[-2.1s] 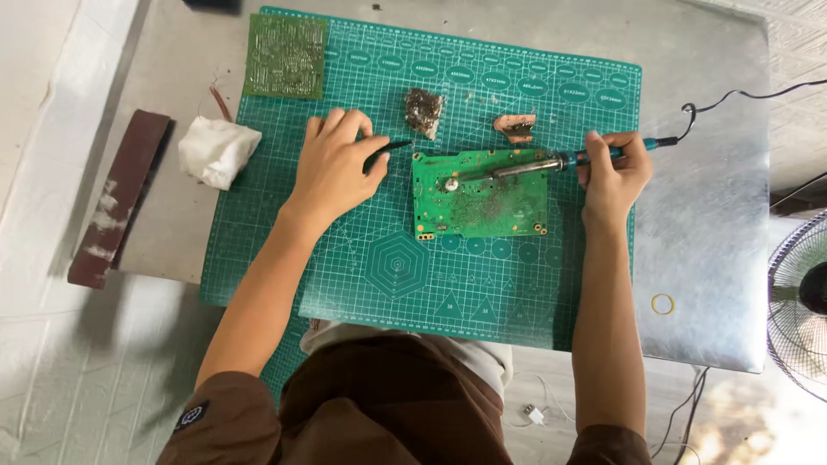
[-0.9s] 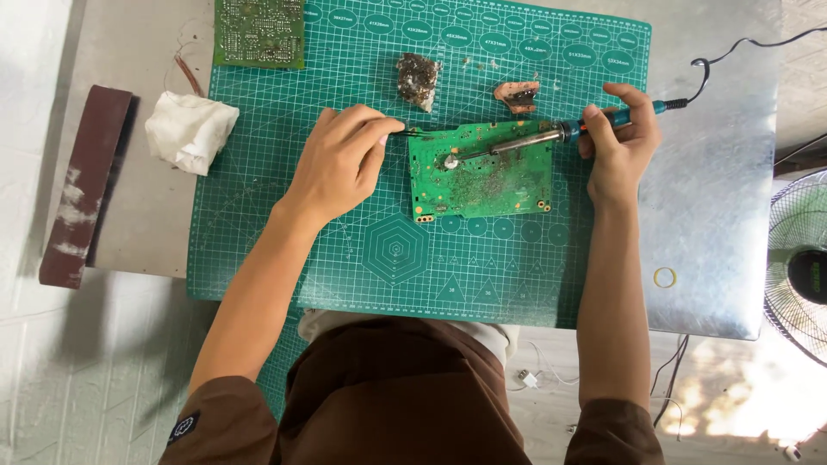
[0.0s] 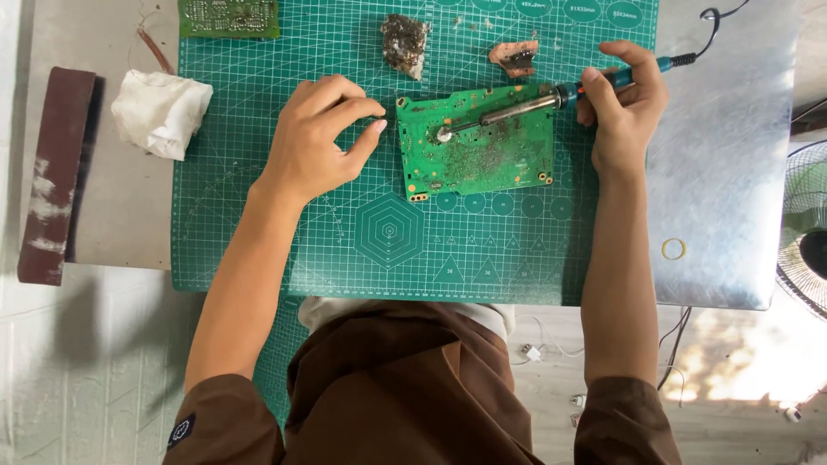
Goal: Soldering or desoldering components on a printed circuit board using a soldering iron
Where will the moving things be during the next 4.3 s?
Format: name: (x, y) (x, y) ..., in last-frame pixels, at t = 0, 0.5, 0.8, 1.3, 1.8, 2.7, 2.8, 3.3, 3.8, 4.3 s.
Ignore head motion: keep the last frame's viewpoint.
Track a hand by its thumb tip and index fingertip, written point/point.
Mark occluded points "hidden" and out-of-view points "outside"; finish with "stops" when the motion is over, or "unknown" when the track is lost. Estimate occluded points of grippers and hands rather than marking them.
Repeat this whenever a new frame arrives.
black tweezers: (367, 118) (394, 128) (403, 130) stops
left hand: (382, 121)/(381, 117) (404, 130)/(406, 129) (409, 130)/(422, 135) (413, 140)/(418, 145) (408, 139)/(421, 145) (410, 140)/(412, 147) (411, 144)/(413, 151) (413, 146)/(417, 149) (407, 142)/(419, 144) (405, 143)/(420, 145)
right hand: (590, 69)/(601, 54) (586, 70)/(597, 65) (585, 69)/(593, 73) (586, 70)/(593, 77) (602, 71)/(605, 74) stops

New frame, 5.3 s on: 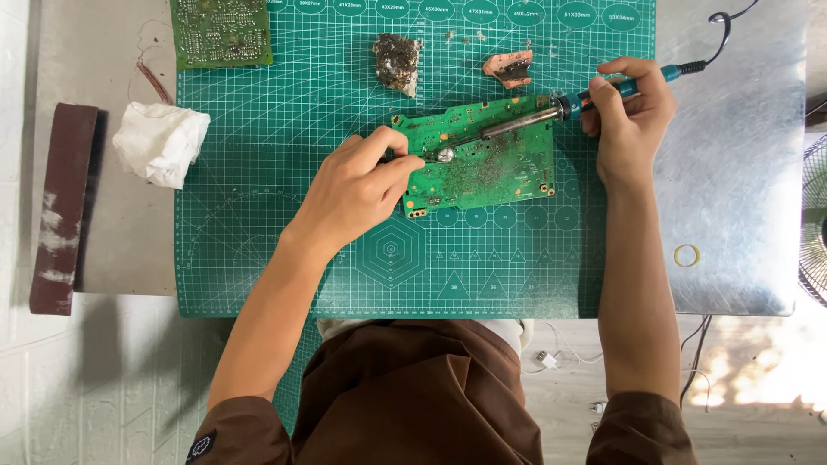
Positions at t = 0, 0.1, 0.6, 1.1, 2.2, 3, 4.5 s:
soldering iron with teal handle: (566, 106) (566, 107) (566, 107) (565, 107) (588, 101) (641, 97) (644, 99)
right hand: (598, 80)/(601, 76) (599, 79)/(601, 76) (598, 80)/(601, 76) (597, 79)/(601, 75) (630, 71)/(630, 73) (691, 78)/(687, 76) (700, 75)/(695, 74)

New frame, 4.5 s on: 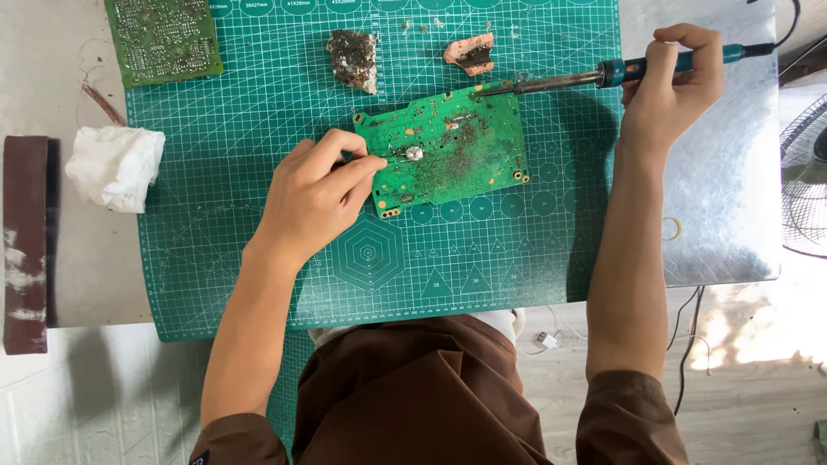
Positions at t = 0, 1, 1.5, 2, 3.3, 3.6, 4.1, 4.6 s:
soldering iron with teal handle: (610, 74) (610, 73) (611, 73) (611, 73) (554, 79) stops
left hand: (370, 162)/(379, 164) (370, 162)/(379, 164) (370, 162)/(380, 165) (367, 163)/(380, 166) (355, 157)/(368, 161) stops
right hand: (664, 44)/(658, 43) (665, 43)/(659, 42) (663, 45)/(657, 44) (665, 44)/(659, 43) (598, 45)/(596, 47) (597, 46)/(598, 46) (593, 45)/(593, 47) (591, 45)/(590, 47)

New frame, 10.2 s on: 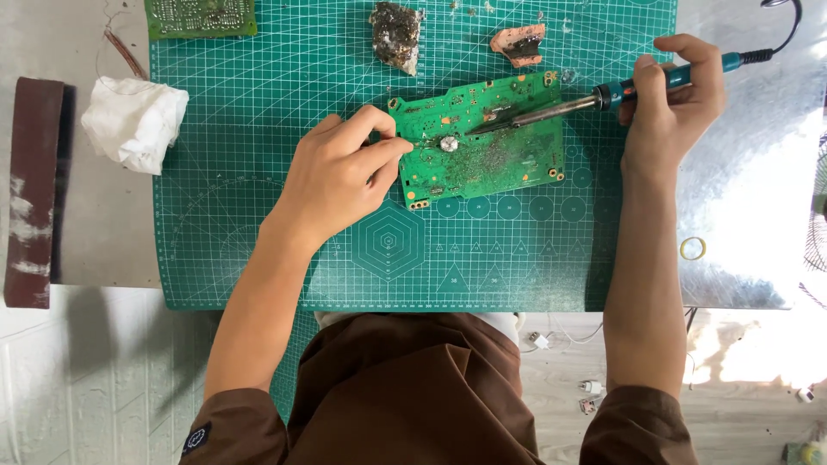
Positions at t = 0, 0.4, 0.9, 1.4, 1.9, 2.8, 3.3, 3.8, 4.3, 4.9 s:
soldering iron with teal handle: (607, 96) (604, 96) (612, 92) (611, 89) (609, 91) (607, 91) (606, 91) (605, 90) (607, 91) (593, 104)
right hand: (650, 58)/(657, 50) (645, 57)/(653, 53) (654, 54)/(659, 50) (651, 49)/(656, 45) (651, 50)/(654, 48) (647, 53)/(652, 50) (645, 54)/(650, 51) (644, 54)/(649, 50) (648, 53)/(651, 50) (631, 63)/(636, 59)

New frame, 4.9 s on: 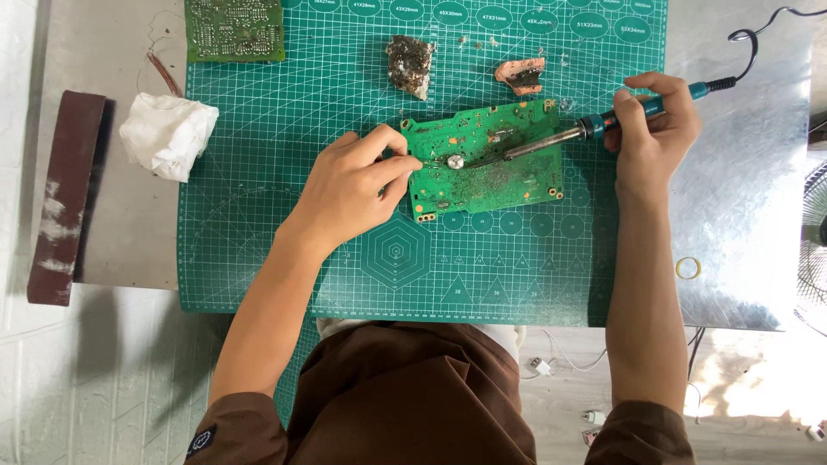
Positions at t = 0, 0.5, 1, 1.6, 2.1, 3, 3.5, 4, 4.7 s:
soldering iron with teal handle: (589, 128) (575, 132) (569, 140) (572, 142) (570, 143) (583, 125) stops
black tweezers: (397, 156) (401, 158) (402, 164) (406, 184) (411, 187) (404, 159) (395, 154) (403, 158) (404, 156)
left hand: (407, 163)/(417, 168) (409, 165)/(419, 172) (412, 173)/(421, 179) (424, 190)/(419, 196) (428, 191)/(420, 201) (420, 164)/(418, 174) (415, 159)/(412, 170) (420, 162)/(418, 171) (421, 162)/(416, 172)
right hand: (624, 92)/(628, 89) (605, 101)/(610, 101) (595, 107)/(602, 113) (597, 108)/(603, 106) (595, 108)/(601, 109) (616, 94)/(623, 93) stops

